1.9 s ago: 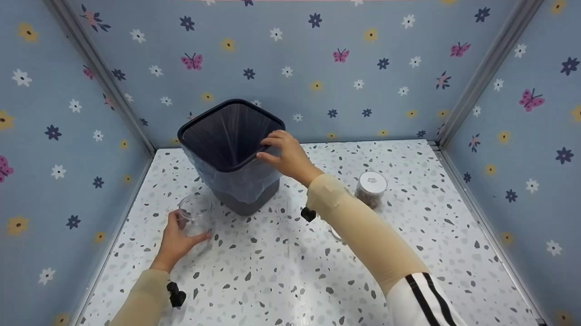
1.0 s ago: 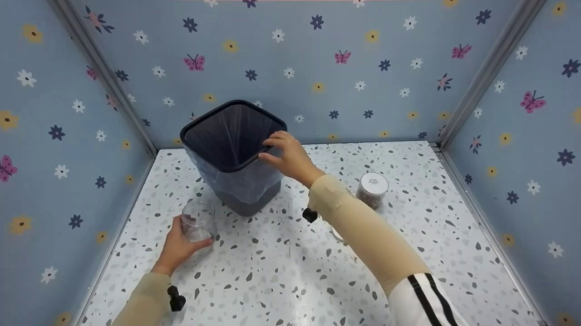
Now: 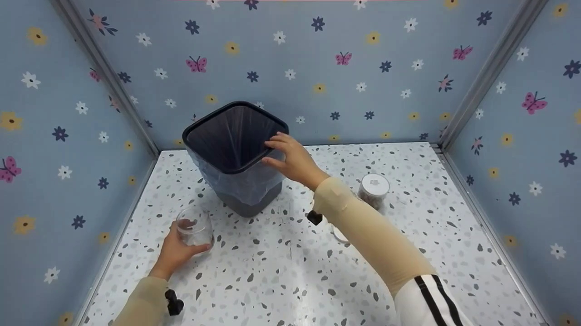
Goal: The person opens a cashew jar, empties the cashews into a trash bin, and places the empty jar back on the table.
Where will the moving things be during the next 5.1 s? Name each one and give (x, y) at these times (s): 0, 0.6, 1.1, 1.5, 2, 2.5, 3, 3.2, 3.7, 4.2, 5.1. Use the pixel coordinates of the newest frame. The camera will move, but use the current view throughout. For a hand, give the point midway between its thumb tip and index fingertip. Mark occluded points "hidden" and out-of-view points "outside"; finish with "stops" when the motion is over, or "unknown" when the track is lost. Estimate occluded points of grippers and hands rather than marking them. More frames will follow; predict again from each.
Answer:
empty clear plastic jar: (195, 227) (194, 228) (194, 230) (194, 230) (190, 234) (188, 236) (189, 238) stops
left hand: (195, 229) (194, 229) (193, 230) (192, 230) (192, 232) (190, 233) (189, 234) (188, 234) (183, 231) (179, 229) (173, 217)
right hand: (259, 148) (261, 145) (273, 141) (282, 144) (291, 147) (301, 151) (306, 154) (308, 155) (313, 158) (318, 159) (331, 162)

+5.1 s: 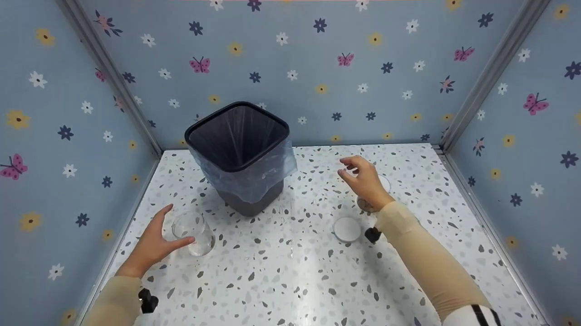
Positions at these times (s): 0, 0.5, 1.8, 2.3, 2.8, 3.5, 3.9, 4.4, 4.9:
left hand: (176, 216) (179, 208) (195, 200) (207, 200) (223, 202) (241, 206) (251, 208) (259, 212) (265, 214)
right hand: (333, 162) (338, 163) (358, 169) (365, 172) (371, 176) (378, 182) (378, 187) stops

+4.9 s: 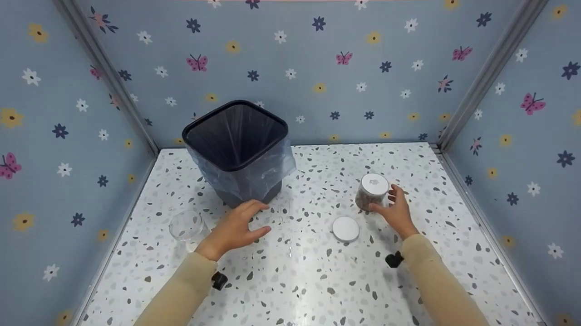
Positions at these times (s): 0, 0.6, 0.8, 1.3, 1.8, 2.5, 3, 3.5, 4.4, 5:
clear jar of cashews: (370, 195) (371, 195) (371, 194) (371, 194) (370, 196) (368, 200) (364, 199) (360, 199) (354, 200) (349, 201)
white jar lid with printed label: (375, 184) (375, 184) (375, 184) (375, 184) (373, 185) (370, 187) (365, 186) (362, 187) (356, 188) (351, 190)
left hand: (264, 213) (268, 216) (269, 217) (273, 220) (272, 223) (275, 220) (284, 214) (291, 210) (300, 204) (309, 196)
right hand: (375, 189) (373, 189) (373, 188) (370, 186) (368, 189) (366, 189) (362, 189) (358, 190) (352, 191) (348, 193)

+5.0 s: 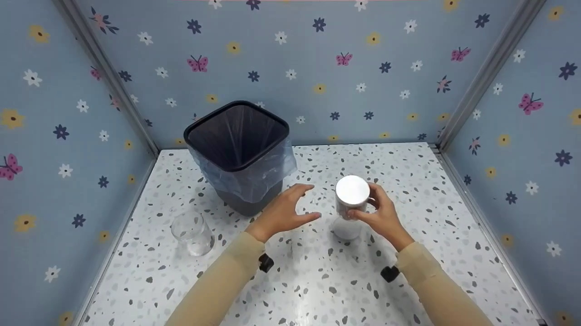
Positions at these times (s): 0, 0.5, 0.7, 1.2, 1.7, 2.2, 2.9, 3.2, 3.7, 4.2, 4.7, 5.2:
clear jar of cashews: (350, 200) (349, 203) (348, 204) (345, 206) (343, 209) (342, 210) (340, 210) (340, 211) (342, 208) (342, 205) (341, 206) (339, 209)
white jar lid with printed label: (352, 189) (350, 193) (348, 194) (344, 196) (340, 198) (338, 199) (332, 200) (333, 202) (335, 198) (335, 195) (335, 197) (330, 202)
left hand: (311, 196) (322, 192) (325, 192) (335, 191) (339, 193) (338, 195) (333, 198) (334, 200) (336, 195) (333, 192) (333, 190) (327, 200)
right hand: (349, 193) (346, 195) (345, 196) (341, 199) (336, 200) (333, 201) (328, 205) stops

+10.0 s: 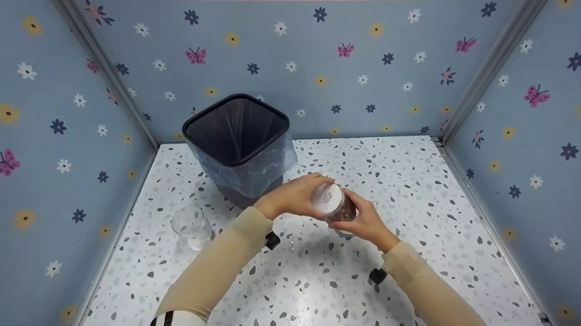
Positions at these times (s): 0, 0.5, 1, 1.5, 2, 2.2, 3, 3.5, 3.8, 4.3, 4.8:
white jar lid with printed label: (327, 197) (328, 196) (327, 196) (328, 199) (327, 197) (328, 196) (318, 190) (311, 192) (308, 195) (304, 200) (304, 208)
left hand: (324, 196) (325, 197) (322, 194) (323, 197) (325, 198) (325, 196) (318, 189) (310, 191) (306, 193) (303, 199) (301, 206)
right hand: (326, 202) (326, 201) (327, 202) (328, 202) (326, 202) (326, 202) (328, 202) (333, 200) (336, 200) (339, 198) (340, 197)

